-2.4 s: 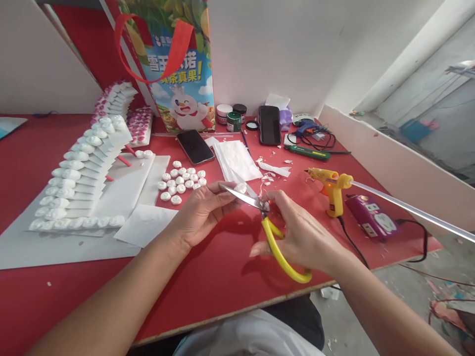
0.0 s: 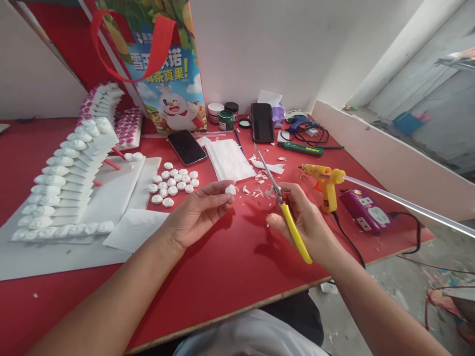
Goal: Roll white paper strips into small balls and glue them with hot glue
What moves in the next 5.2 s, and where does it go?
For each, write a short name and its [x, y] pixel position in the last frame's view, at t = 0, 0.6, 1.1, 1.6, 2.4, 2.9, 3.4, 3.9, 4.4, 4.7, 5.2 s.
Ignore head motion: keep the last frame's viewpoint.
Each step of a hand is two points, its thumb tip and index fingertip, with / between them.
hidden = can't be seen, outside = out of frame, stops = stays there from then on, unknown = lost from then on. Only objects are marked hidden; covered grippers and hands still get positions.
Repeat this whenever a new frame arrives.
scissors with yellow and red handles: [281, 200] [252, 201] [252, 202] [253, 204] [267, 197] [249, 204] [248, 205] [247, 204] [263, 200] [286, 183] [278, 182]
small white paper ball: [231, 190] [223, 187] [222, 187] [221, 187] [223, 185] [222, 183] [221, 184] [219, 184] [222, 184] [219, 179] [220, 181]
left hand: [232, 197]/[231, 183] [223, 191]/[221, 182] [224, 190]/[224, 185] [222, 191]/[223, 188] [226, 190]/[223, 179] [227, 190]/[219, 181] [226, 189]/[219, 183] [226, 190]/[216, 182] [226, 188]/[220, 181] [220, 181]/[222, 175] [223, 188]/[225, 171]
right hand: [263, 215]/[275, 196] [235, 235]/[249, 199] [239, 222]/[250, 200] [243, 218]/[252, 201] [251, 209]/[265, 193] [231, 225]/[249, 200] [233, 220]/[248, 201] [236, 216]/[250, 199] [250, 206]/[261, 201] [284, 191]/[291, 190] [226, 166]/[230, 180]

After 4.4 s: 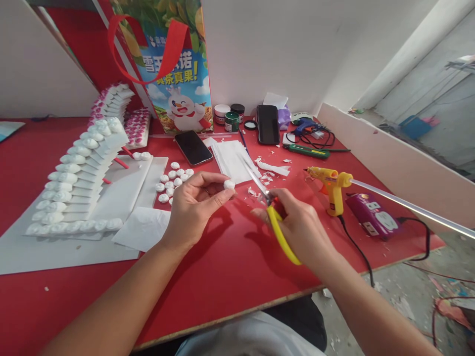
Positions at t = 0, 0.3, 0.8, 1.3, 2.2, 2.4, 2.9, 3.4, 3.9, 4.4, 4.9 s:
scissors with yellow and red handles: [269, 202] [292, 185] [286, 184] stops
left hand: [233, 189]/[227, 182] [227, 182]/[229, 175] [229, 188]/[232, 172] [226, 189]/[231, 180] [227, 186]/[232, 182] [228, 188]/[233, 183] [231, 190]/[234, 184] [232, 192]/[235, 188] [228, 189]/[233, 185] [228, 188]/[229, 182] [229, 191]/[234, 189]
right hand: [256, 208]/[266, 202] [289, 193]/[296, 192] [233, 167]/[237, 181] [229, 185]/[231, 192] [225, 189]/[229, 193] [226, 189]/[228, 194] [230, 187]/[235, 193] [230, 185]/[247, 192] [222, 191]/[235, 192] [237, 166]/[236, 184] [225, 190]/[238, 196]

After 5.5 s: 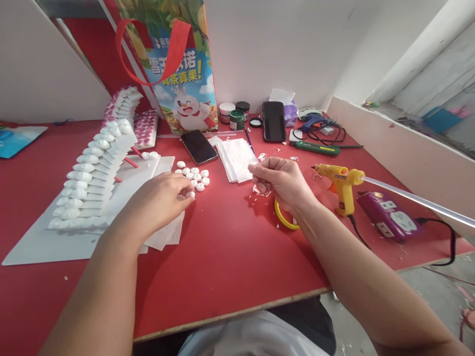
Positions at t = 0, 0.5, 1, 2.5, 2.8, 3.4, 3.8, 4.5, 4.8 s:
white tissue paper sheet: [239, 159] [239, 159] [241, 160] [239, 196] [245, 195] [249, 199] [249, 198] [247, 203] [249, 206]
left hand: [192, 194]/[191, 200] [190, 170]/[182, 173] [180, 167]/[179, 151] [231, 188]/[230, 185] [225, 181]/[222, 192] [216, 184]/[228, 182] [226, 188]/[232, 176] [227, 189]/[234, 178] [233, 191]/[236, 182]
right hand: [247, 166]/[259, 175] [268, 149]/[282, 162] [255, 171]/[245, 158] [240, 190]/[243, 184] [248, 183]/[240, 170] [257, 179]/[246, 182] [259, 181]/[245, 187] [244, 185]/[245, 175] [239, 191]/[248, 193]

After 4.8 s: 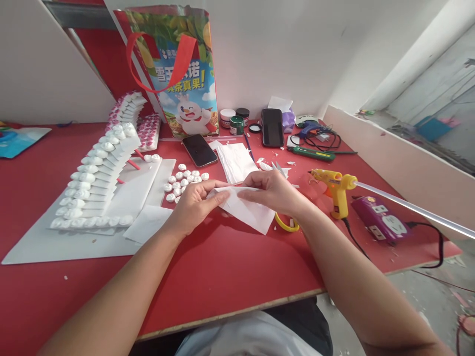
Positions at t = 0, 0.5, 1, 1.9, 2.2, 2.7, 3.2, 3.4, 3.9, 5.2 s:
white tissue paper sheet: [248, 208] [249, 201] [252, 214] [253, 211] [251, 210] [252, 210] [252, 207] [251, 206] [258, 220] [265, 212]
left hand: [232, 193]/[235, 185] [223, 190]/[232, 182] [221, 198]/[233, 197] [228, 196]/[236, 184] [229, 196]/[237, 187] [227, 192]/[234, 184] [224, 192]/[219, 199] [224, 189]/[219, 184] [232, 201]/[233, 203] [229, 195]/[232, 199]
right hand: [239, 193]/[247, 195] [250, 188]/[245, 182] [254, 170]/[239, 186] [241, 198]/[232, 197] [240, 198]/[239, 200] [240, 197]/[233, 190] [245, 197]/[234, 192] [252, 196]/[236, 194] [231, 179]/[223, 202] [231, 195]/[232, 210]

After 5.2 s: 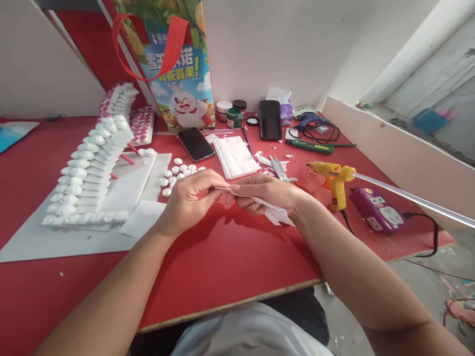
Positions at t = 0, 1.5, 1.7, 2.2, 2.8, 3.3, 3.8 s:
white tissue paper sheet: [263, 205] [224, 193] [227, 195] [266, 222] [221, 190] [249, 209] [249, 209]
left hand: [226, 188]/[230, 192] [225, 184]/[224, 206] [227, 191]/[223, 206] [230, 189]/[220, 202] [220, 181]/[224, 203] [227, 183]/[222, 196] [218, 186]/[221, 197]
right hand: [228, 188]/[229, 204] [235, 193]/[244, 202] [232, 196]/[239, 205] [236, 191]/[246, 200] [232, 191]/[234, 202] [231, 186]/[237, 190] [228, 185]/[237, 189]

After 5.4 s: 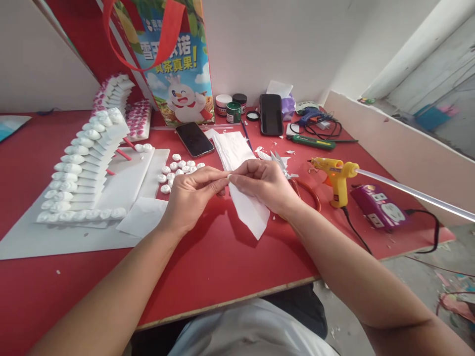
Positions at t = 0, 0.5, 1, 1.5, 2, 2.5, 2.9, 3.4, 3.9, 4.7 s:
white tissue paper sheet: [249, 208] [243, 206] [250, 206] [245, 195] [248, 209] [252, 204] [250, 207] [250, 207] [258, 198] [251, 197]
left hand: [229, 180]/[234, 177] [223, 173]/[226, 172] [224, 175]/[225, 171] [225, 176]/[226, 172] [228, 177]/[229, 173] [224, 175]/[223, 172] [227, 177]/[232, 176] [228, 177]/[235, 175] [227, 176]/[227, 176] [225, 174]/[223, 173]
right hand: [227, 179]/[235, 183] [232, 170]/[223, 180] [225, 176]/[231, 178] [234, 182]/[240, 179] [232, 175]/[227, 179] [224, 175]/[232, 177] [230, 177]/[238, 181] [232, 177]/[235, 182] [244, 154]/[242, 173] [227, 176]/[228, 174]

